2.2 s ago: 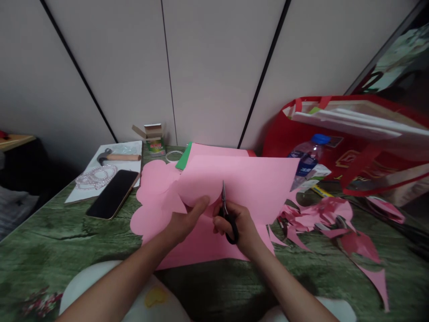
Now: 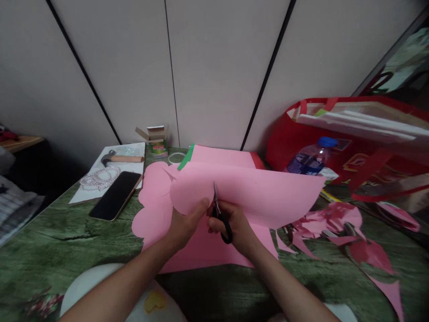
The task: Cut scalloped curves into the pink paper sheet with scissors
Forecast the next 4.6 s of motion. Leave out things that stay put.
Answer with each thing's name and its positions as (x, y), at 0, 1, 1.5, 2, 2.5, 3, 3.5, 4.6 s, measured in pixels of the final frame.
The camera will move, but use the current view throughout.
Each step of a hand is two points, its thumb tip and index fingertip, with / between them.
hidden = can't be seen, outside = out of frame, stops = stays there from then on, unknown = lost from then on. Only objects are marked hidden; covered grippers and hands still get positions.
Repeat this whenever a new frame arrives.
pink paper sheet: (245, 192) (253, 196) (254, 199) (259, 205) (257, 205) (253, 207) (250, 208) (247, 209)
left hand: (207, 199)/(207, 210) (204, 200)/(202, 205) (206, 196)/(206, 209) (207, 199)/(207, 209) (207, 199)/(206, 212) (208, 199)/(205, 210) (208, 199)/(206, 201) (211, 205)/(210, 209)

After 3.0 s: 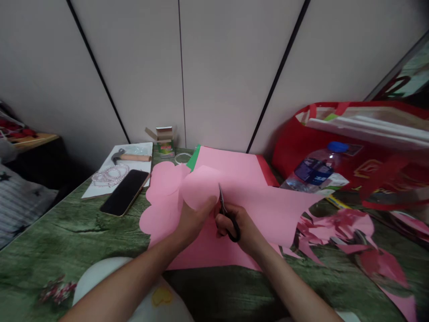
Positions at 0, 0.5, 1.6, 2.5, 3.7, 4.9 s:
round pink paper cutout: (201, 189) (203, 190) (207, 192) stops
left hand: (215, 198)/(212, 208) (215, 199)/(213, 201) (218, 205)/(217, 209) (219, 205)/(214, 210) (221, 205)/(221, 206) (220, 204)/(217, 207)

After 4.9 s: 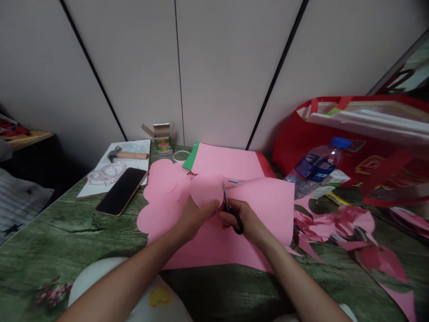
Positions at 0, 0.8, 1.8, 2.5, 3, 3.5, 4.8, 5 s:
pink paper sheet: (260, 208) (259, 207) (262, 208) (262, 209) (262, 208) (262, 208) (250, 203) (250, 203)
left hand: (218, 203)/(216, 205) (214, 203)/(211, 204) (219, 202)/(219, 208) (219, 202)/(219, 214) (218, 203)/(217, 214) (216, 200)/(210, 212) (218, 201)/(221, 209) (218, 202)/(220, 213)

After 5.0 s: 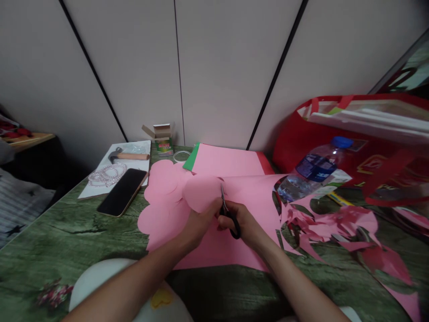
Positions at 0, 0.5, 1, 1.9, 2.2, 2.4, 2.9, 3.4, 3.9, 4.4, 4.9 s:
pink paper sheet: (251, 204) (251, 204) (250, 203) (249, 202) (249, 201) (249, 201) (248, 202) (248, 199) (247, 199) (244, 197) (227, 222)

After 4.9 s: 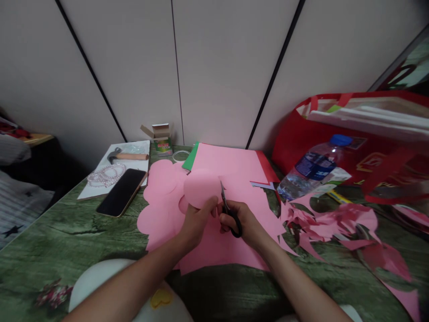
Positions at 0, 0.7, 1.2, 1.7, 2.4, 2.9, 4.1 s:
black-handled scissors: (227, 209) (228, 209) (228, 209) (228, 209) (229, 208) (229, 209) (236, 206)
round pink paper cutout: (202, 189) (204, 192) (205, 192) (205, 191) (205, 188) (206, 186) (166, 179)
left hand: (217, 200)/(214, 214) (219, 201)/(220, 208) (220, 201)/(222, 206) (219, 201)/(219, 208) (218, 197)/(219, 204) (218, 195)/(217, 206) (203, 183)/(203, 189)
right hand: (216, 217)/(220, 217) (216, 219)/(218, 215) (217, 219)/(219, 214) (218, 217)/(221, 213) (218, 216)/(222, 215) (219, 214)/(222, 216) (226, 198)/(229, 208)

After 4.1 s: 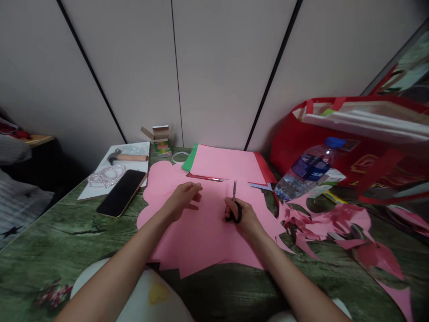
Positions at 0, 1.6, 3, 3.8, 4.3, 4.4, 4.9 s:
black-handled scissors: (234, 206) (233, 217) (231, 220) (232, 218) stops
pink paper sheet: (223, 223) (223, 197) (206, 187) stops
left hand: (202, 184)/(202, 190) (194, 171)/(212, 180) (208, 189)/(207, 189) (215, 200)/(212, 194) (216, 203)/(210, 192) stops
right hand: (225, 198)/(227, 208) (233, 209)/(224, 208) (214, 221)/(219, 220) (218, 215)/(221, 213) (219, 216)/(221, 210) stops

